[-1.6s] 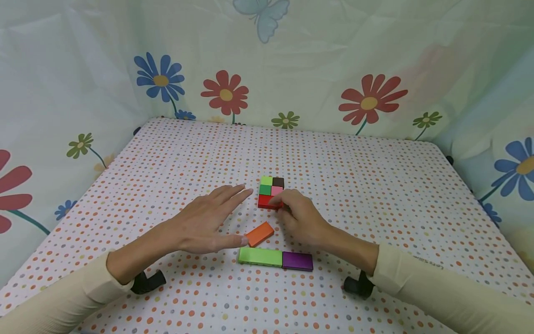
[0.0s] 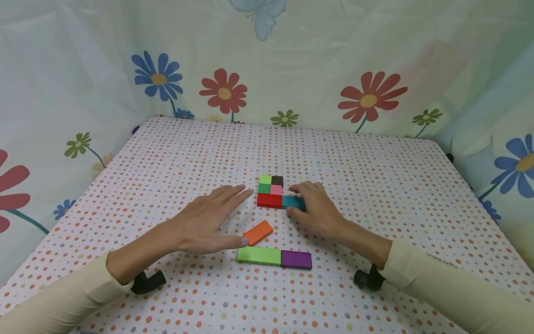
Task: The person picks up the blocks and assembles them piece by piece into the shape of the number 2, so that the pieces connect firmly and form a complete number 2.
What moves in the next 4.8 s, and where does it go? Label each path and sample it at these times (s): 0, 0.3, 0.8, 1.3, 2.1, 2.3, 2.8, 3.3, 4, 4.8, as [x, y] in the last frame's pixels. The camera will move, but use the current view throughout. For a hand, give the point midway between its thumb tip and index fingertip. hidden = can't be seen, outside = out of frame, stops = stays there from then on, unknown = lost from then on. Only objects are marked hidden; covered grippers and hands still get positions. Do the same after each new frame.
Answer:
blue rectangular block: [293, 201] [293, 201] [294, 201] [293, 201] [293, 205] [293, 206] [293, 207] [292, 207] [286, 212] [283, 216]
right hand: [300, 198] [303, 200] [303, 200] [303, 201] [304, 203] [304, 204] [305, 205] [304, 205] [298, 211] [294, 215]

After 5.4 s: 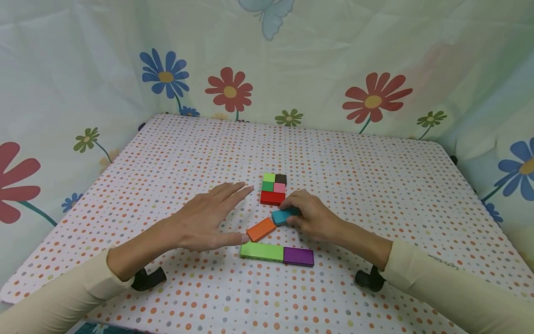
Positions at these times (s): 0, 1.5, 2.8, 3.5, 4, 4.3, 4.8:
right hand: [295, 216] [292, 218] [295, 186] [297, 176] [294, 174] [292, 177] [291, 179]

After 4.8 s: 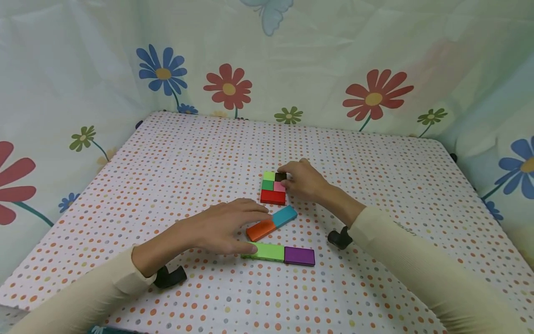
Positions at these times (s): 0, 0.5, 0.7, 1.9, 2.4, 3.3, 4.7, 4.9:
dark brown cube: [280, 176] [280, 176] [280, 176] [281, 176] [281, 176] [290, 176] [297, 190] [297, 194]
right hand: [291, 178] [292, 178] [292, 178] [294, 181] [293, 179] [304, 179] [311, 190] [312, 194]

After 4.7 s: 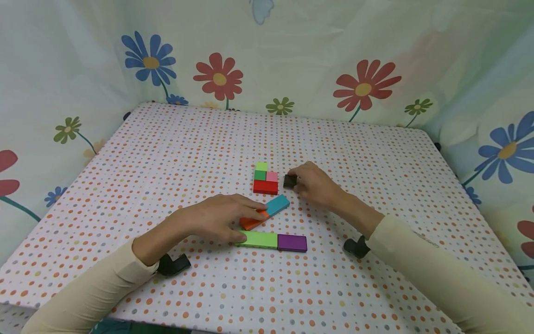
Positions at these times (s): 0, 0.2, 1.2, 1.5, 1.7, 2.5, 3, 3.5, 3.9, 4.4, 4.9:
dark brown cube: [290, 181] [289, 185] [290, 191] stops
right hand: [303, 181] [304, 185] [303, 193] [302, 194] [302, 194] [303, 188] [296, 176] [288, 173] [284, 174] stops

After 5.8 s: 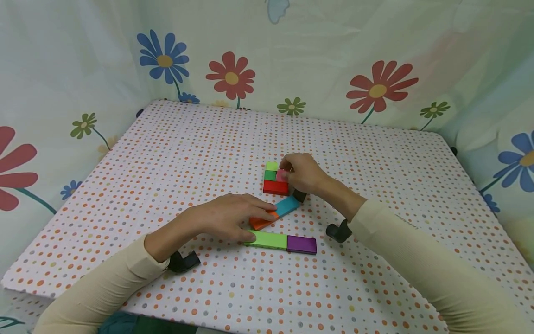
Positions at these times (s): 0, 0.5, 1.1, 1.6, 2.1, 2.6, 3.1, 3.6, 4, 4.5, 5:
pink cube: [283, 175] [286, 175] [295, 177] [298, 177] [302, 179] [304, 180] [302, 181] stops
right hand: [293, 171] [296, 171] [306, 172] [309, 172] [314, 173] [316, 176] [314, 177] [313, 178] [309, 175] [298, 172] [291, 168]

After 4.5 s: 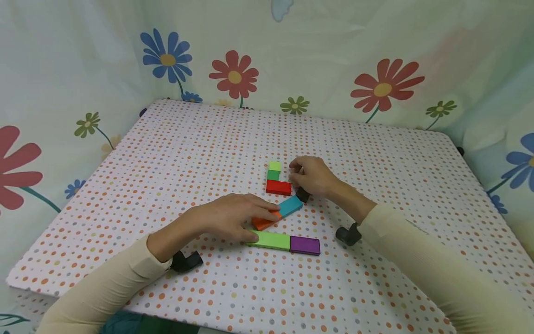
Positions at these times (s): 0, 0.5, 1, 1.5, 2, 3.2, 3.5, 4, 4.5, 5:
light green cube: [275, 166] [275, 166] [275, 166] [274, 166] [280, 166] [288, 168] [290, 166] [294, 166] stops
right hand: [301, 172] [294, 168] [289, 167] [289, 167] [293, 166] [301, 166] [303, 165] [307, 164] stops

